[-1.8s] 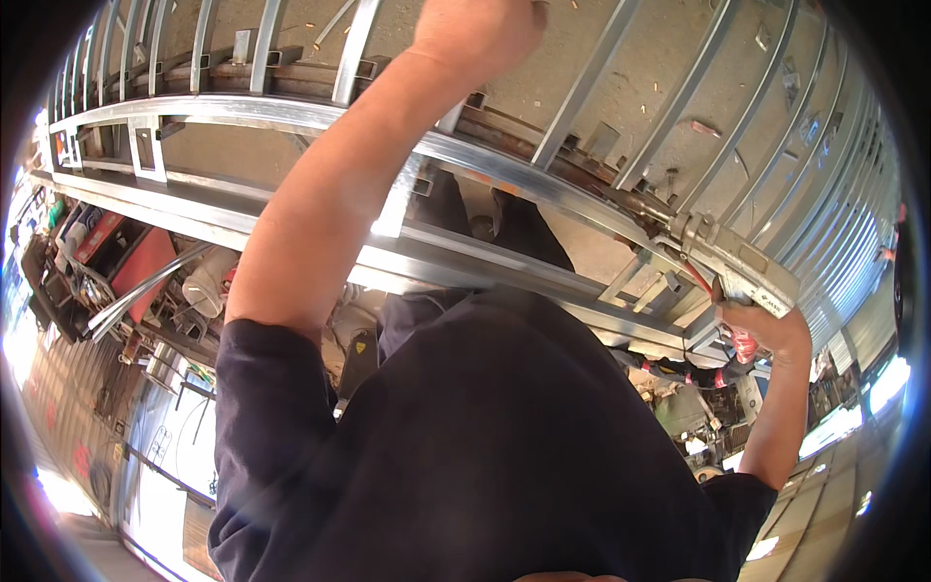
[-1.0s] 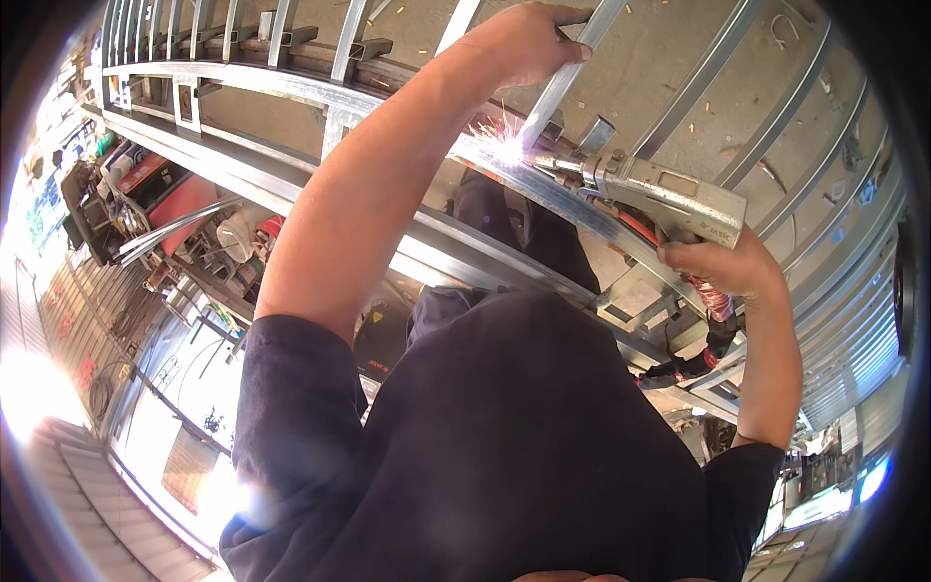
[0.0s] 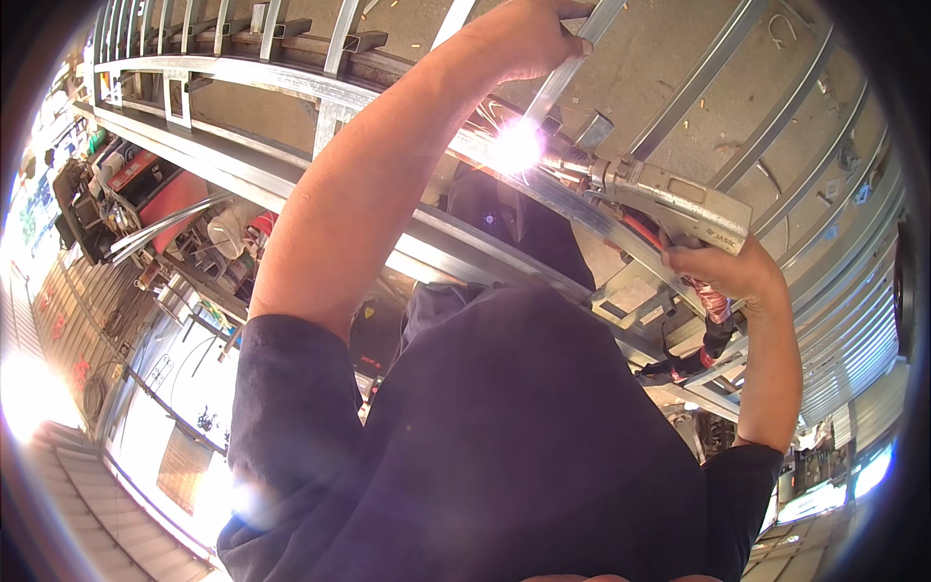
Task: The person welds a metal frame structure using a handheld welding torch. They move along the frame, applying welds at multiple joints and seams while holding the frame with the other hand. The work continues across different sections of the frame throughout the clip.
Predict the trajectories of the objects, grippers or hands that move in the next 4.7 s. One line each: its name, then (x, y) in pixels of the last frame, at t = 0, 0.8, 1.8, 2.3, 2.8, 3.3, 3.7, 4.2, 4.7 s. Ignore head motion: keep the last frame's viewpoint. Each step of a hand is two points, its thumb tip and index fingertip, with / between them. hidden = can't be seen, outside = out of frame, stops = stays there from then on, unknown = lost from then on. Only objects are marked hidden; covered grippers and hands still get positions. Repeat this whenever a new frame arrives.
handheld welding torch with red grip: (675, 202) (692, 284) (68, 186) (140, 117) (155, 110) (160, 111) (164, 110) (171, 134) (187, 124)
left hand: (593, 40)/(587, 13) (362, 119)/(340, 89) (216, 90)/(204, 70) (213, 95)/(201, 74) stops
right hand: (671, 261)/(663, 220) (666, 343)/(670, 302) (95, 228)/(101, 198) (153, 134)/(131, 105) (171, 124)/(142, 99) (175, 124)/(146, 99) (177, 126)/(152, 95) (189, 154)/(156, 117) (205, 146)/(173, 108)

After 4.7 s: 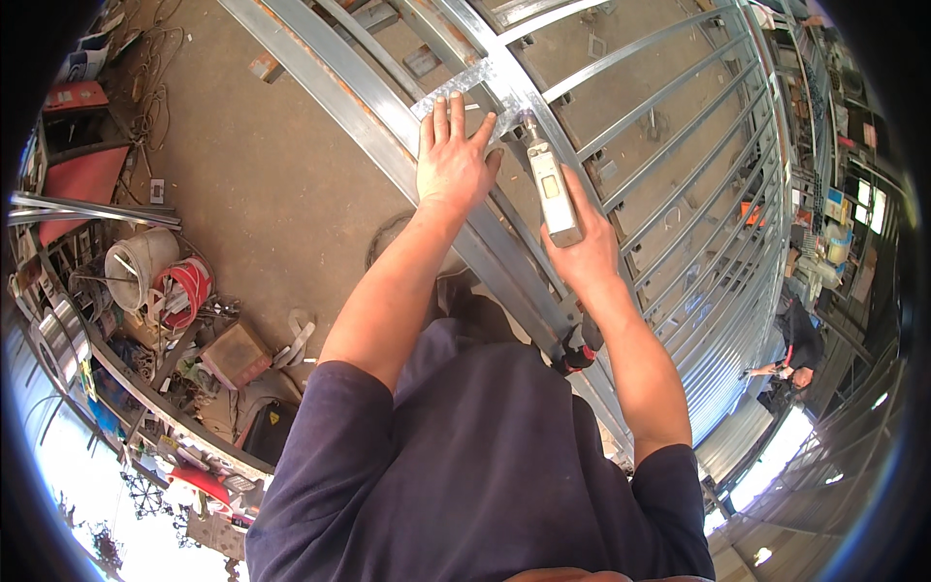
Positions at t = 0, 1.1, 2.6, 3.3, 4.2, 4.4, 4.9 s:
handheld welding torch with red grip: (551, 191) (553, 195) (524, 142) (524, 146) (561, 195) stops
left hand: (498, 152)/(491, 112) (496, 151)/(488, 114) (387, 135)/(346, 168) stops
right hand: (546, 226)/(564, 166) (549, 229)/(568, 169) (517, 181)/(513, 182) (518, 184)/(513, 184) (561, 234)/(555, 225) stops

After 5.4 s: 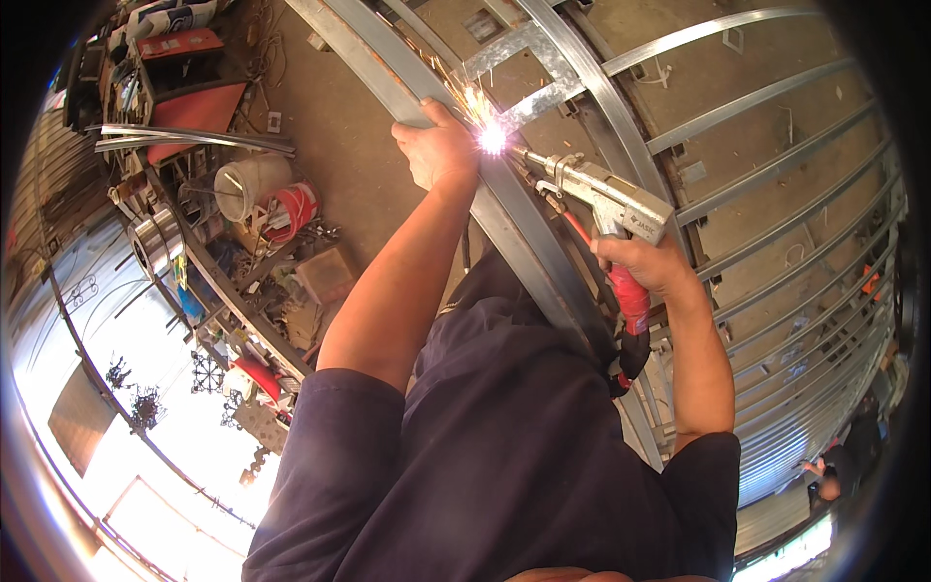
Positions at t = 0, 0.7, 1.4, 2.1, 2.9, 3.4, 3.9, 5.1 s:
handheld welding torch with red grip: (611, 196) (725, 383) (690, 418) (665, 365) (662, 363) (665, 398) stops
left hand: (428, 101)/(406, 131) (424, 91)/(401, 119) (635, 306)/(632, 258) (644, 325)/(640, 266) (630, 294)/(639, 269) (634, 297)/(638, 264) stops
right hand: (594, 244)/(596, 235) (685, 408)/(698, 393) (669, 438)/(706, 408) (655, 378)/(684, 356) (652, 378)/(680, 353) (649, 413)/(684, 388) stops

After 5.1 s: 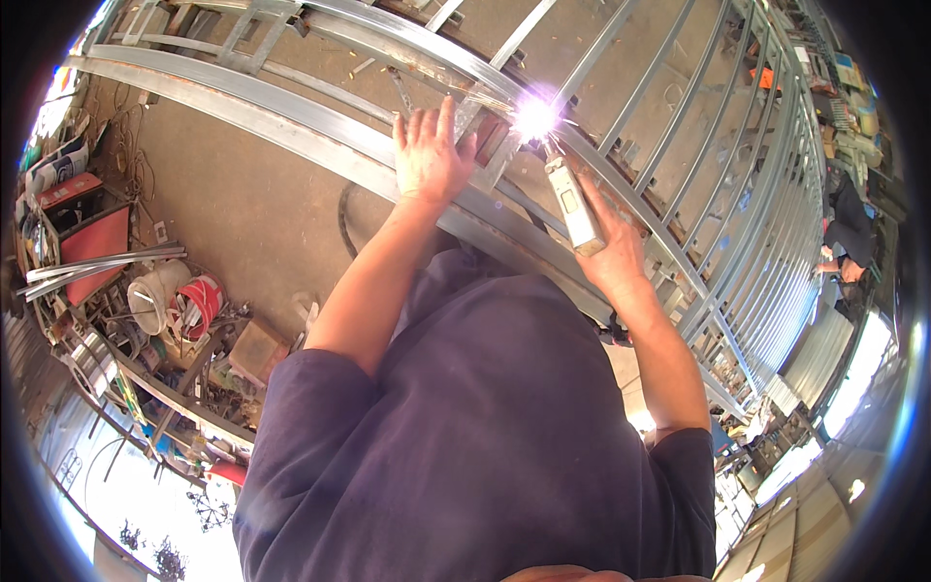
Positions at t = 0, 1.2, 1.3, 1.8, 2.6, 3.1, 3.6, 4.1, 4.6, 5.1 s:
handheld welding torch with red grip: (572, 202) (538, 163) (536, 163) (538, 169) (551, 177) (546, 175) (546, 175) (548, 176) (590, 188) (587, 202)
left hand: (468, 135)/(439, 97) (324, 142)/(309, 178) stops
right hand: (574, 233)/(583, 172) (548, 199)/(515, 174) (548, 199)/(515, 174) (543, 206)/(539, 203) (556, 215)/(551, 212) (551, 213)/(537, 202) (552, 212)/(544, 206) (552, 215)/(548, 209) (598, 228)/(591, 218) (593, 240)/(583, 227)

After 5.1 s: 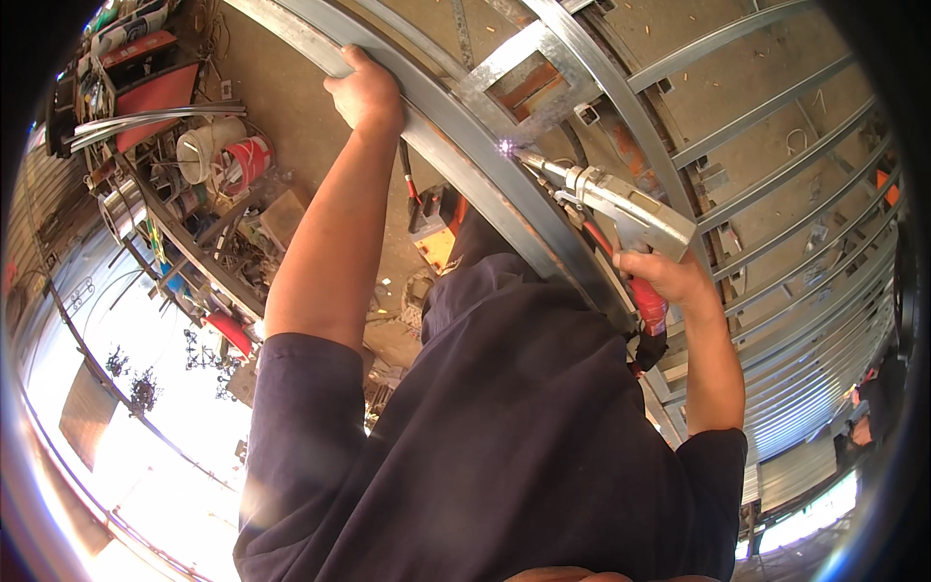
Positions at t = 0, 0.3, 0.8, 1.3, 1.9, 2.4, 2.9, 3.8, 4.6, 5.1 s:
handheld welding torch with red grip: (633, 212) (630, 211) (633, 215) (635, 226) (725, 401) (710, 462) (688, 386) (684, 355) (687, 362) (692, 386)
right hand: (619, 259)/(616, 238) (617, 257)/(615, 239) (619, 261)/(617, 246) (621, 269)/(618, 250) (688, 415)/(698, 405) (690, 477)/(722, 448) (678, 397)/(704, 378) (674, 370)/(702, 348) (674, 374)/(705, 352) (679, 398)/(708, 378)

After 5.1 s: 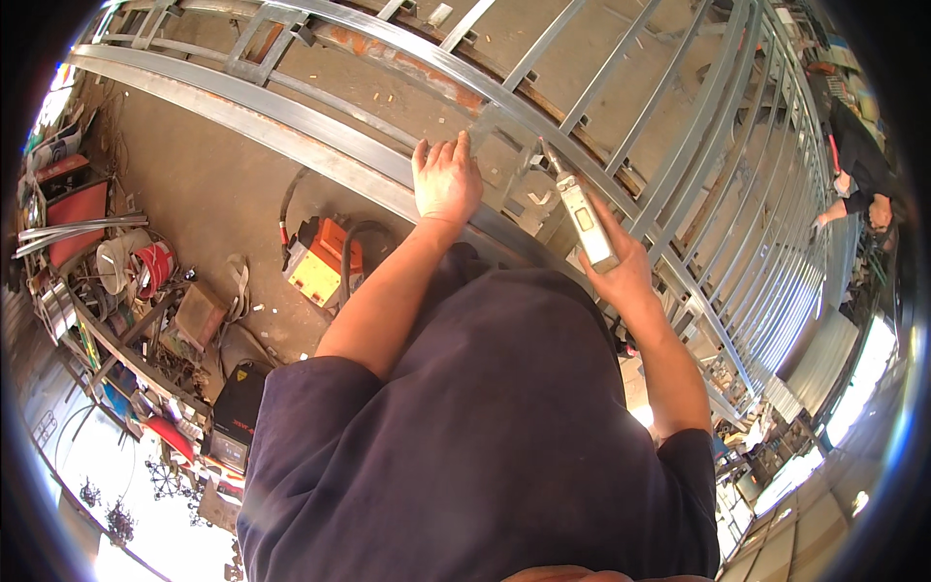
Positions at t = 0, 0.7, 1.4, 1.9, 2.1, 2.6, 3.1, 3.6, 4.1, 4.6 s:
handheld welding torch with red grip: (585, 221) (578, 221) (592, 228) (576, 190) (548, 176) (548, 179) (549, 180) (555, 183) (593, 212) (591, 214)
left hand: (472, 161)/(462, 133) (474, 161)/(461, 133) (472, 160)/(456, 124) (334, 149)/(321, 179) (331, 150)/(318, 184) stops
right hand: (585, 252)/(592, 193) (575, 246)/(587, 191) (589, 261)/(601, 202) (590, 234)/(578, 209) (560, 216)/(544, 199) (560, 217)/(544, 208) (561, 217)/(535, 202) (565, 222)/(544, 206) (605, 248)/(590, 234) (600, 249)/(589, 239)

